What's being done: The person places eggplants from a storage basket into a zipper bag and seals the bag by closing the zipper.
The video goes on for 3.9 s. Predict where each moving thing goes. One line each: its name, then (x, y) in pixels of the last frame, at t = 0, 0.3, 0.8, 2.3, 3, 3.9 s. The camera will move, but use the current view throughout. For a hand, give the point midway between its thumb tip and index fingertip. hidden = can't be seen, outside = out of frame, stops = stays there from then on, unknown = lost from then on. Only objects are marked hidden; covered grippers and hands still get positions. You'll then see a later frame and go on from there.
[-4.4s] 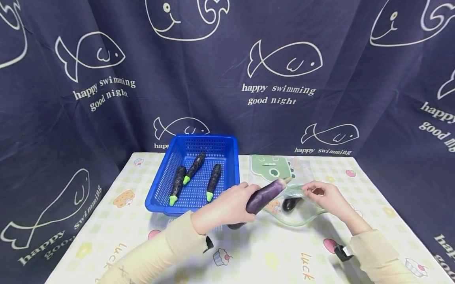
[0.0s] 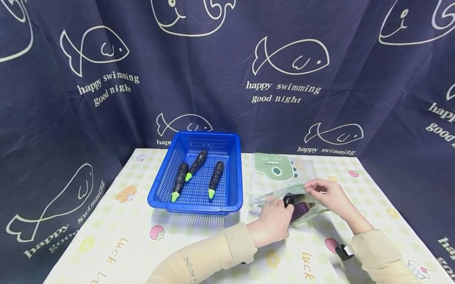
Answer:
large glossy purple eggplant: (294, 215) (295, 214) (298, 212) (299, 204) (296, 207) (293, 212)
left hand: (292, 223) (294, 223) (296, 221) (299, 217) (296, 228) (287, 231)

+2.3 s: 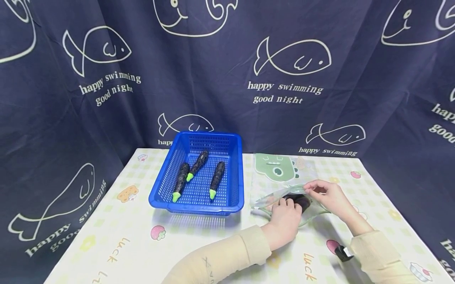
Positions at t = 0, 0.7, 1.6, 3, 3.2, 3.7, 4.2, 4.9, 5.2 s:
large glossy purple eggplant: (300, 205) (298, 208) (294, 213) (295, 210) (296, 209) (298, 206) (300, 204) (301, 201) (301, 199)
left hand: (301, 218) (297, 229) (288, 232) (293, 229) (294, 228) (297, 225) (300, 222) (302, 219) (301, 217)

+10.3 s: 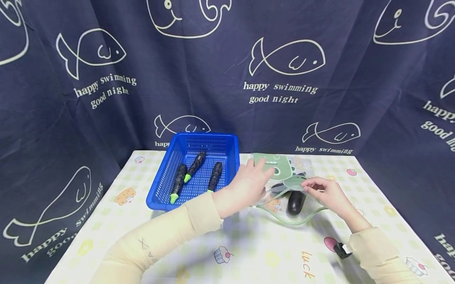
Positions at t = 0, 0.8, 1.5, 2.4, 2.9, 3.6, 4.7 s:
left hand: (273, 182) (243, 164) (227, 157) (225, 166) (222, 172) stops

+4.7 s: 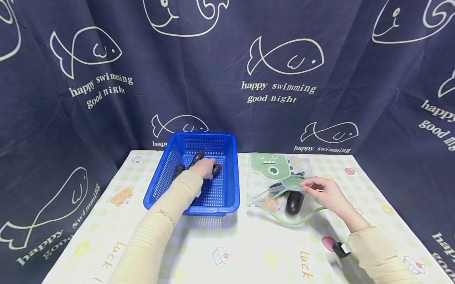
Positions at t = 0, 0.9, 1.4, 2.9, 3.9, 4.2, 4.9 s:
small dark eggplant with green stem: (208, 174) (208, 170) (209, 166) (223, 164) (242, 174) (248, 178) (261, 187)
left hand: (217, 171) (218, 165) (220, 162) (237, 160) (255, 170) (261, 173) (273, 183)

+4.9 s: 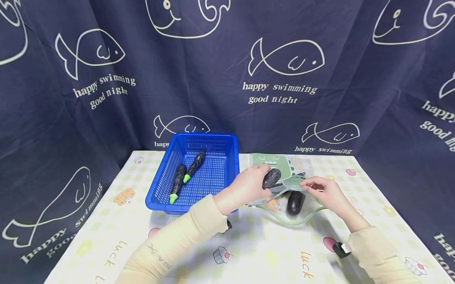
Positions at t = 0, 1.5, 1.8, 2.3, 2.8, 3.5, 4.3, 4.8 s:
small dark eggplant with green stem: (262, 187) (274, 201) (276, 205) (280, 210) (283, 212) (286, 213) (290, 217) (290, 215)
left hand: (274, 183) (285, 198) (288, 200) (292, 207) (292, 211) (296, 215) (300, 220) (299, 217)

